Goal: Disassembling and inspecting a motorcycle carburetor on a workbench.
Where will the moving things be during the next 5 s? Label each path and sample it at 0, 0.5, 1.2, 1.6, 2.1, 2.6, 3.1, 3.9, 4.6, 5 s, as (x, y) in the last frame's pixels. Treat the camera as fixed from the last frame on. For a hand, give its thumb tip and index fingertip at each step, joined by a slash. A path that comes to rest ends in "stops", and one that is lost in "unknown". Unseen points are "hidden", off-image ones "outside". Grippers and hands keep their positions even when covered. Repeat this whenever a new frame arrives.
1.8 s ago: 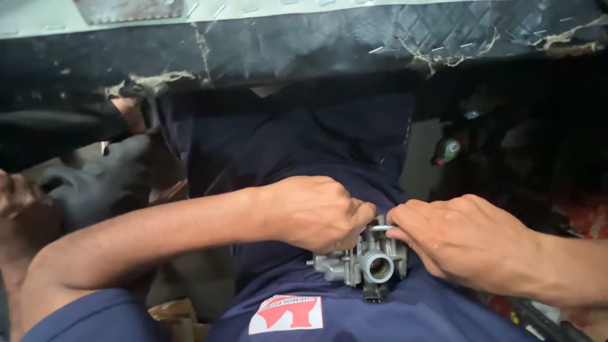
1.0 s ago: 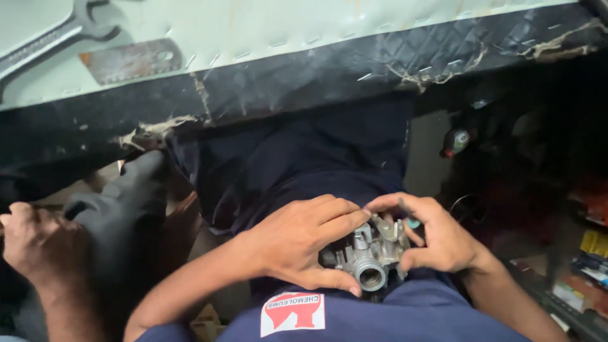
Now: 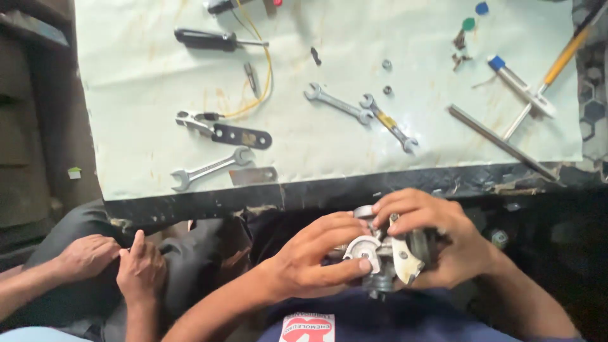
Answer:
metal carburetor: (382, 255) (320, 152) (312, 141) (317, 129) (317, 134) (321, 128) (317, 127) (314, 126) (312, 127) (313, 122)
green-handled screwdriver: hidden hidden (337, 111) (361, 82) (431, 33) (414, 38) stops
small dark metal washer: (388, 90) (388, 90) (388, 90) (388, 90) (388, 90) (385, 91) (375, 104) (356, 129) (330, 141) (332, 137)
left hand: (365, 272)/(369, 263) (307, 180)/(305, 128) (304, 164)/(297, 115) (305, 163)/(297, 117) (318, 163)/(297, 131) (302, 151)/(305, 122) (297, 151)/(300, 118) (299, 148)/(302, 123) (298, 149)/(304, 126) (293, 148)/(293, 125)
right hand: (393, 283)/(392, 228) (344, 184)/(343, 115) (325, 159)/(321, 114) (355, 136)/(365, 83) (423, 62)/(429, 36) (379, 94)/(382, 80) (382, 67)/(374, 56) (356, 113)/(344, 109) (333, 133)/(314, 127) (377, 89)/(355, 89)

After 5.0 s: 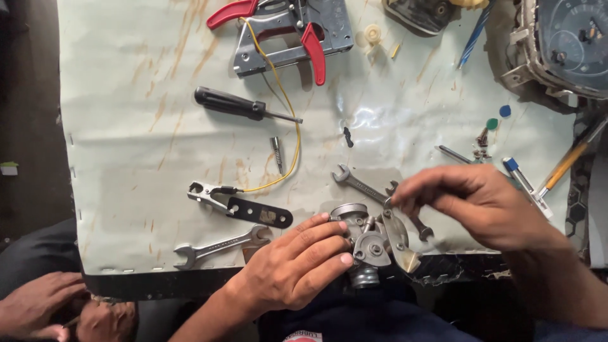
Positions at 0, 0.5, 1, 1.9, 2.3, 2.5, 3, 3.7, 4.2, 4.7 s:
metal carburetor: (366, 245) (364, 247) (363, 246) (361, 249) (361, 250) (361, 249) (361, 252) (367, 238) (379, 232) (379, 230)
small silver nut: hidden (397, 222) (386, 241) (385, 253) (385, 259) (387, 257) (387, 263) (397, 263) (402, 256) (407, 249)
left hand: (335, 264)/(347, 254) (337, 261)/(344, 255) (344, 267)/(352, 258) (339, 274)/(330, 273) (337, 269)/(329, 274) (336, 268)/(330, 272) (333, 262)/(334, 273) (353, 280)/(352, 289) (368, 279)/(368, 288) (371, 274)/(366, 282)
right hand: (427, 202)/(402, 197) (408, 220)/(387, 216) (396, 247)/(383, 236) (396, 265)/(374, 254) (392, 271)/(381, 251) (391, 273)/(381, 251) (393, 276)/(386, 253) (406, 279)/(400, 244) (412, 261)/(410, 243) (408, 261)/(413, 238)

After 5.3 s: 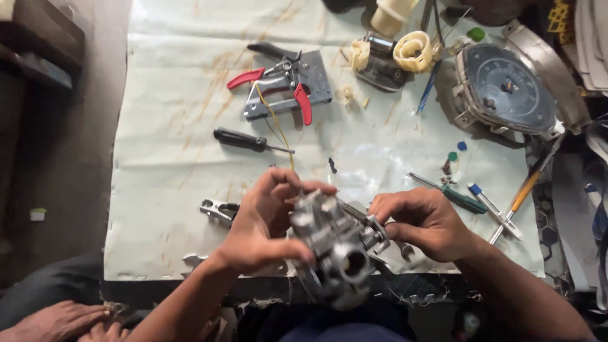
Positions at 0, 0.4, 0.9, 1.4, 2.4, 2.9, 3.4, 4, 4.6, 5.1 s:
metal carburetor: (333, 247) (320, 195) (319, 206) (319, 204) (326, 200) (324, 199) (327, 192) (326, 191) (323, 201) (319, 206)
small silver nut: (383, 228) (364, 195) (360, 200) (360, 201) (365, 193) (364, 198) (360, 195) (359, 196) (355, 198) (354, 196)
left hand: (310, 258)/(305, 187) (294, 156)/(321, 144) (298, 167)/(326, 168) (296, 168)/(324, 173) (306, 178)/(320, 162) (319, 186)/(326, 168) (342, 222)/(320, 171) (337, 235)/(330, 192) (333, 227)/(316, 175) (327, 235)/(306, 167)
right hand: (384, 234)/(375, 228) (363, 204)/(363, 192) (354, 202)/(360, 189) (355, 207)/(358, 192) (363, 197)/(362, 184) (365, 202)/(363, 187) (369, 196)/(373, 182) (362, 203)/(356, 190) stops

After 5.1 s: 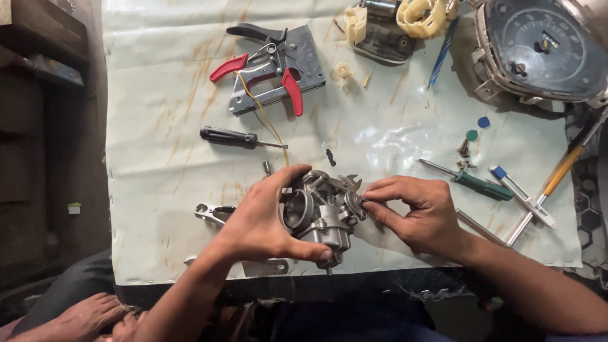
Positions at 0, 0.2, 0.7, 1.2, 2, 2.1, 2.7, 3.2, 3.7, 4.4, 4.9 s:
small silver nut: (363, 201) (366, 203) (371, 198) (372, 203) (372, 212) (372, 214) (374, 215) (376, 219) (371, 216) (372, 214) (371, 210)
left hand: (326, 255)/(307, 168) (333, 255)/(306, 162) (337, 245)/(307, 168) (338, 248)/(311, 173) (337, 252)/(314, 178) (338, 253)/(316, 180) (338, 258)/(316, 186) (341, 260)/(319, 188) (333, 262)/(311, 182) (332, 255)/(309, 175) (337, 253)/(310, 171)
right hand: (368, 209)/(366, 198) (375, 210)/(372, 198) (378, 204)/(372, 189) (374, 210)/(373, 195) (378, 216)/(373, 200) (387, 216)/(373, 203) (368, 224)/(377, 204) (383, 219)/(379, 207) (372, 221)/(372, 204) (371, 222)/(368, 200) (378, 217)/(361, 198)

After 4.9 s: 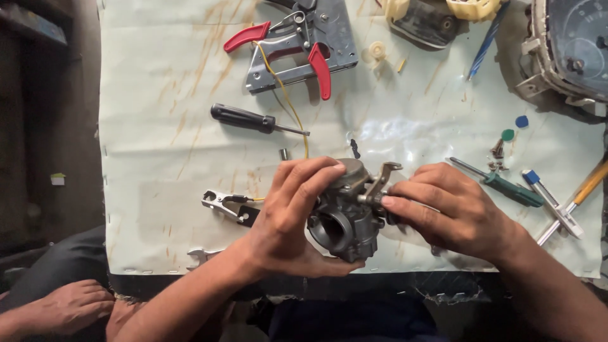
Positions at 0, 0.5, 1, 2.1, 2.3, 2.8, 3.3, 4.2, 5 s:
metal carburetor: (346, 211) (346, 209) (348, 212) (341, 197) (341, 198) (346, 206) (355, 217) (355, 235) (358, 211)
small silver nut: (398, 212) (398, 207) (400, 210) (388, 186) (389, 186) (394, 195) (410, 213) hidden hidden
left hand: (355, 256)/(337, 165) (354, 252)/(337, 167) (358, 255)/(342, 174) (354, 245)/(320, 146) (355, 248)/(320, 148) (357, 252)/(327, 157) (375, 258)/(344, 184) (340, 263)/(359, 281) (348, 243)/(342, 225)
right hand: (401, 218)/(387, 198) (381, 229)/(391, 184) (381, 237)/(396, 189) (390, 212)/(392, 176) (393, 211)/(394, 177) (392, 222)/(394, 178) (397, 236)/(389, 195) (398, 256)/(402, 207) (389, 245)/(398, 199)

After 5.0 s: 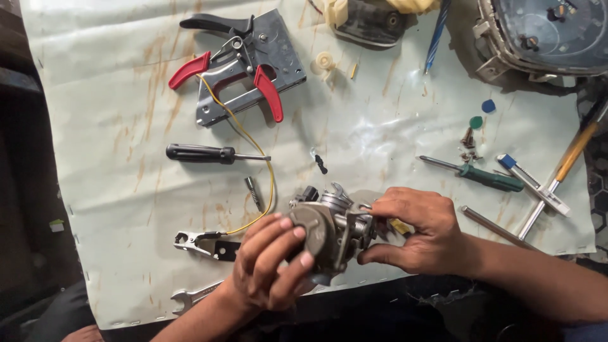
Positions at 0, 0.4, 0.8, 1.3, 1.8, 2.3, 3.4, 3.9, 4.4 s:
metal carburetor: (325, 233) (325, 228) (322, 227) (325, 239) (323, 242) (315, 236) (310, 240) (306, 242) (302, 242)
small silver nut: hidden (357, 243) (348, 234) (352, 232) (347, 247) (332, 233) hidden hidden hidden
left hand: (320, 266)/(305, 254) (331, 259)/(296, 206) (322, 270)/(290, 183) (323, 285)/(299, 190) (314, 289)/(311, 204) (336, 284)/(319, 231) (335, 289)/(317, 230) (329, 288)/(308, 230) (317, 260)/(302, 225)
right hand: (362, 263)/(365, 214) (364, 268)/(363, 224) (366, 244)/(361, 218) (367, 246)/(367, 224) (359, 264)/(363, 230) (352, 262)/(355, 232) (335, 249)/(336, 228) (365, 245)/(320, 225) (355, 240)/(315, 225)

